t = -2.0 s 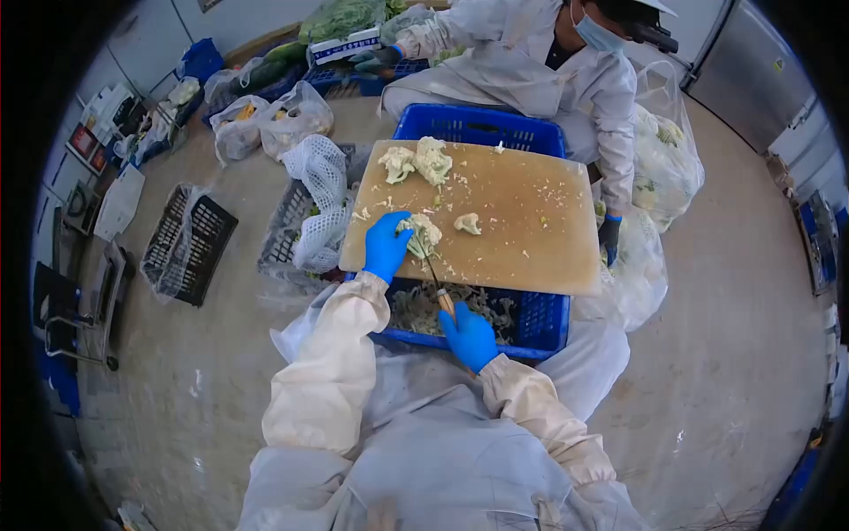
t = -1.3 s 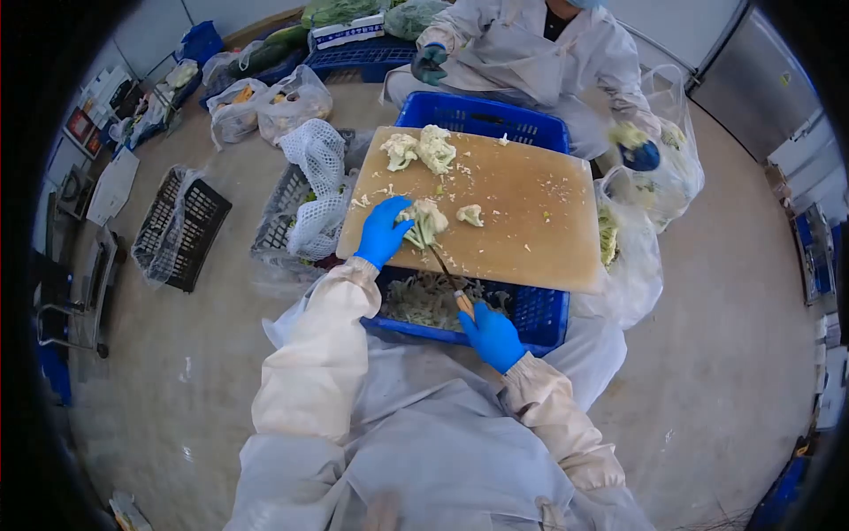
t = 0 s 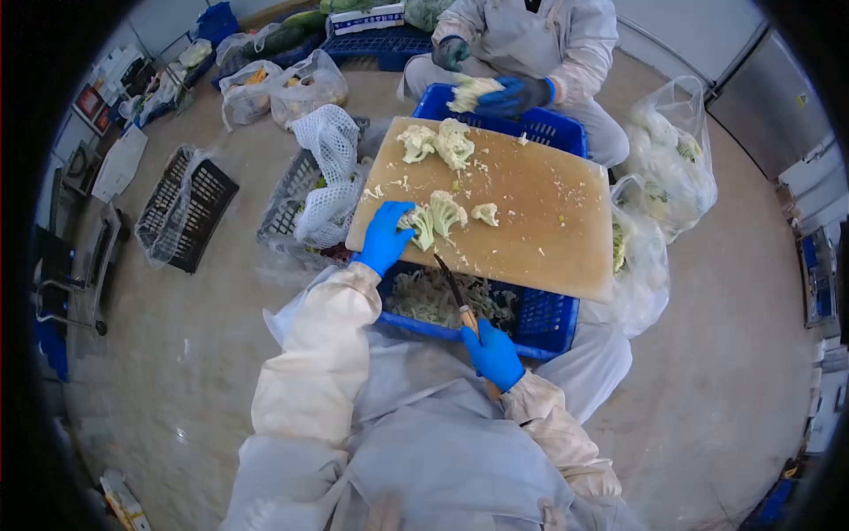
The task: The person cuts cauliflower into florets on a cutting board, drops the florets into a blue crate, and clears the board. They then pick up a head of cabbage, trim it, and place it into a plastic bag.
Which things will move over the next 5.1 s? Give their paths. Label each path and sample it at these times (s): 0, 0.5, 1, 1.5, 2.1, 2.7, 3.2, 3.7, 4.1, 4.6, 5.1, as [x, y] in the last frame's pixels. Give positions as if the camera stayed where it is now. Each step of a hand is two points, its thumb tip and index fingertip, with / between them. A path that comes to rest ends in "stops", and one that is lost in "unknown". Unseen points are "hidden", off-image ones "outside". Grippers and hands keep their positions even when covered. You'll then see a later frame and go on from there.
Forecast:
curved knife with wooden handle: [466, 312] [454, 290] [488, 310] [475, 285] [485, 294] [471, 279] [479, 276] [460, 270] [457, 269] [470, 268] [458, 266]
fan-shaped cauliflower chunk: [434, 219] [433, 218] [439, 220] [451, 224] [444, 222] [448, 221] [447, 222] [425, 218] [429, 221] [434, 205] [430, 223]
left hand: [413, 232]/[412, 206] [386, 217]/[387, 195] [410, 243]/[415, 218] [442, 220]/[444, 199] [433, 215]/[436, 199] [436, 209]/[440, 199] [429, 207]/[433, 200] [409, 209]/[412, 202] [433, 207]/[421, 203] [427, 202]/[425, 190] [420, 211]/[425, 199]
right hand: [463, 329]/[475, 336] [455, 310]/[472, 309] [487, 333]/[499, 336] [471, 306]/[478, 319] [482, 319]/[496, 322] [467, 299]/[483, 303] [478, 293]/[491, 299] [460, 290]/[473, 295] [454, 286]/[471, 293] [470, 286]/[477, 298] [457, 286]/[470, 291]

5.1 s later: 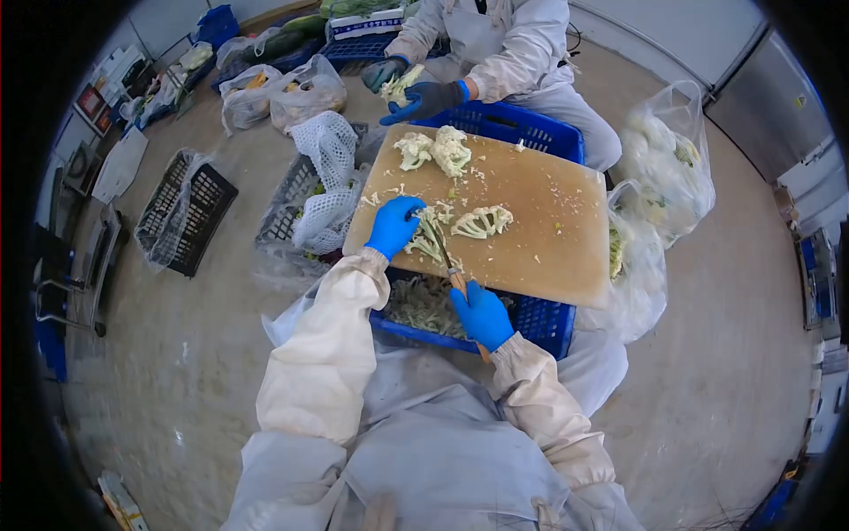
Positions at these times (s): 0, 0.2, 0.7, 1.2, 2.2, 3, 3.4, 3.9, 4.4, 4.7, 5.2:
curved knife with wooden handle: [454, 273] [450, 268] [499, 298] [501, 288] [519, 278] [515, 263] [537, 298] [534, 260] [534, 342] [519, 322] [434, 270]
fan-shaped cauliflower chunk: [426, 231] [425, 232] [440, 259] [440, 259] hidden hidden hidden [448, 245] [450, 291] hidden hidden
branching cauliflower chunk: [414, 150] [414, 150] [414, 150] [414, 150] [414, 150] [414, 150] [414, 150] [414, 150] [414, 150] [419, 152] [400, 205]
left hand: [416, 219]/[422, 206] [417, 219]/[423, 207] [431, 215]/[442, 199] [453, 228]/[468, 221] [495, 219]/[500, 210] [494, 215]/[504, 207] [494, 218]/[509, 210] [436, 217]/[430, 200] [441, 211]/[443, 193] [411, 154]/[420, 133] [399, 220]/[389, 212]
right hand: [452, 294]/[466, 299] [446, 280]/[459, 287] [498, 320]/[507, 328] [503, 307]/[516, 306] [515, 297]/[529, 306] [512, 277]/[524, 285] [534, 319]/[548, 321] [535, 275]/[541, 287] [539, 359]/[553, 355] [522, 343]/[535, 338] [430, 288]/[441, 296]

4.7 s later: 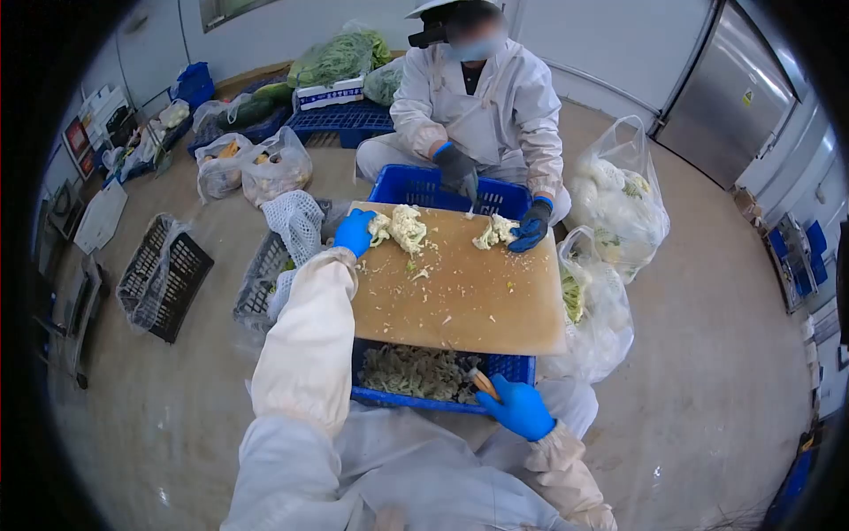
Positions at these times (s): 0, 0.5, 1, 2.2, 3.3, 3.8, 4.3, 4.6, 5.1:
curved knife with wooden handle: [478, 377] [398, 338] [408, 345] [382, 367] [392, 360] [377, 350] [392, 360] [381, 357] [397, 372]
branching cauliflower chunk: [378, 228] [364, 279] [359, 284] [353, 292] [344, 296] stops
left hand: [370, 231]/[377, 211] [363, 294]/[354, 287] [350, 300]/[345, 291] [344, 298]/[335, 282] [331, 301]/[334, 284] stops
right hand: [482, 395]/[495, 390] [395, 355]/[406, 361] [406, 366]/[419, 370] [380, 386]/[386, 395] [394, 376]/[411, 376] [380, 369]/[395, 367] [394, 378]/[411, 375] [385, 375]/[401, 372] [400, 389]/[416, 386]

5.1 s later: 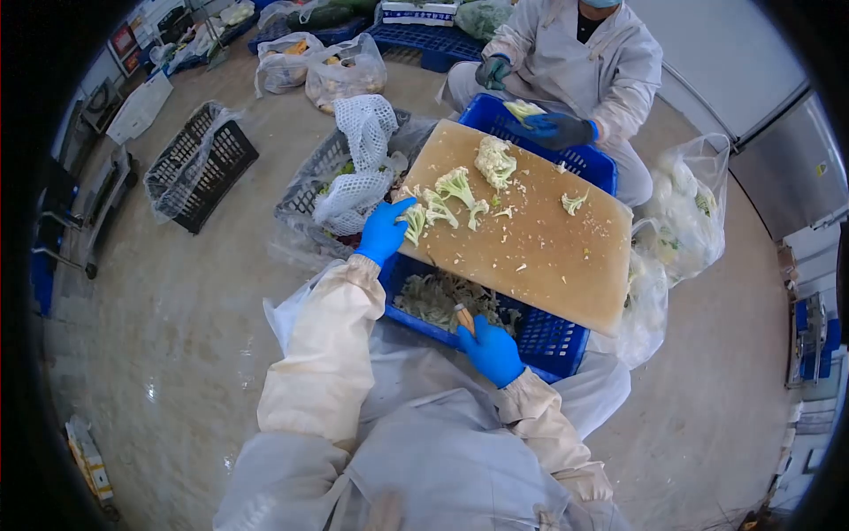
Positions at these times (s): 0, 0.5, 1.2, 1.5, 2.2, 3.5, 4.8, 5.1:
curved knife with wooden handle: [460, 311] [474, 286] [453, 297] [485, 333] [470, 302] [487, 282] [477, 281] [473, 278]
branching cauliflower chunk: [413, 220] [419, 227] [419, 236] [422, 245] [430, 242] [445, 210] [446, 222] [450, 222]
left hand: [403, 222]/[412, 200] [407, 233]/[411, 204] [402, 236]/[417, 219] [407, 249]/[423, 231] [422, 240]/[422, 226] [439, 206]/[441, 189] [430, 216]/[439, 204] [434, 216]/[444, 203]
right hand: [459, 329]/[475, 329] [470, 306]/[484, 310] [454, 316]/[467, 314] [486, 350]/[497, 356] [472, 323]/[487, 320] [491, 299]/[506, 299] [475, 299]/[491, 302] [470, 297]/[487, 300]

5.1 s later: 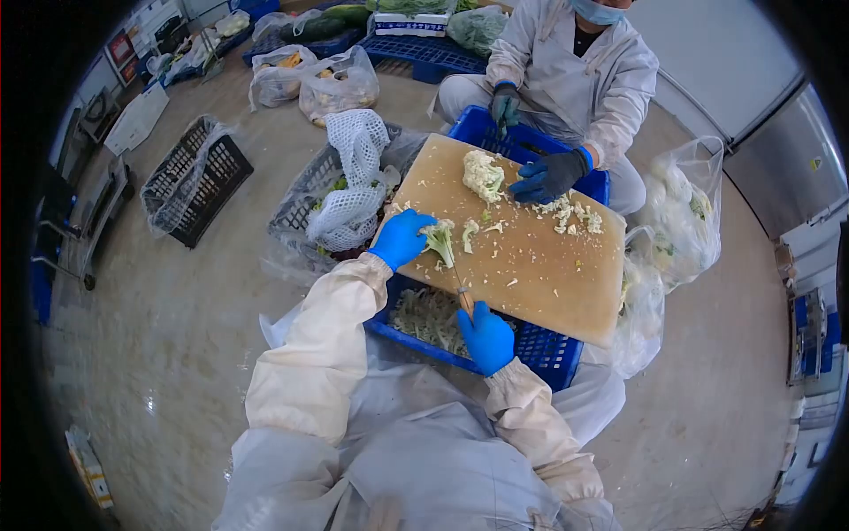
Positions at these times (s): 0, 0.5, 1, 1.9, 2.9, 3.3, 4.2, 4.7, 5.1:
curved knife with wooden handle: [463, 295] [460, 286] [491, 345] [466, 314] [489, 315] [540, 326] [571, 335] [529, 288] [522, 283]
branching cauliflower chunk: [439, 239] [440, 238] [440, 241] [436, 248] [438, 251] [457, 274] hidden hidden hidden
left hand: [424, 233]/[433, 220] [423, 233]/[435, 219] [419, 236]/[438, 222] [416, 247]/[440, 231] [404, 241]/[417, 210] [483, 259]/[487, 243] [554, 334]/[576, 325] [522, 294]/[534, 277] [517, 293]/[527, 275]
right hand: [460, 314]/[477, 316] [458, 303]/[475, 307] [486, 362]/[501, 362] [466, 334]/[481, 334] [485, 336]/[497, 339] [532, 345]/[535, 353] [600, 363]/[607, 351] [623, 346]/[630, 346] [613, 338]/[613, 337]

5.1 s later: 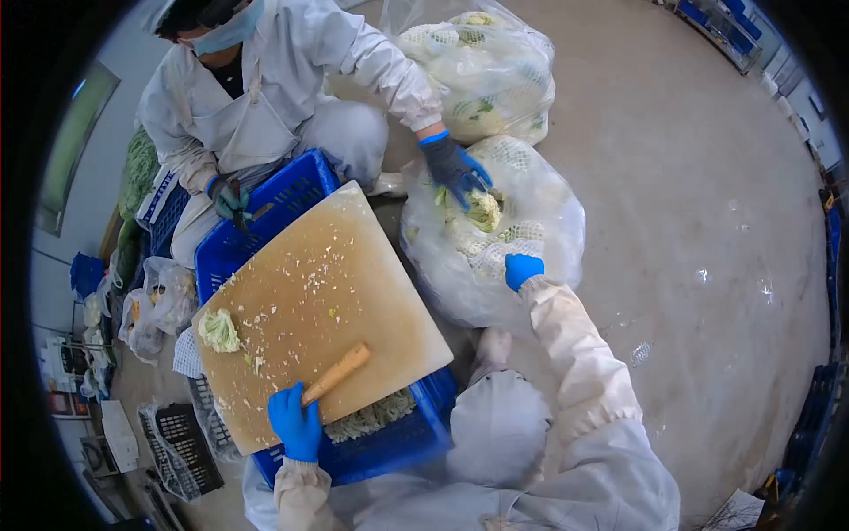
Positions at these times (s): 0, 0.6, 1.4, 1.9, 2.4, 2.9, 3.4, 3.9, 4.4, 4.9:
curved knife with wooden handle: [312, 393] [312, 393] [312, 393] [312, 393] [312, 393] [315, 372] [269, 411] [261, 447] [270, 446] [259, 431]
large cauliflower head: [488, 252] [488, 252] [486, 212] [223, 439] [167, 465] [184, 431] [177, 459] [181, 454] [186, 448] [198, 431]
translucent plastic bag: [494, 235] [493, 230] [474, 267] stops
left hand: [312, 403]/[299, 386] [311, 403]/[300, 386] [310, 407]/[296, 395] [243, 469]/[204, 430] [163, 479]/[142, 474] [178, 437]/[160, 424] [168, 468]/[166, 452] unknown
right hand: [509, 269]/[511, 265] [473, 212]/[493, 188] [502, 211]/[522, 197] [255, 441]/[258, 400] [230, 447]/[211, 415] [350, 392]/[325, 374] [288, 456]/[285, 446] [277, 487]/[274, 476] [287, 489]/[283, 474] [274, 474]/[272, 459]

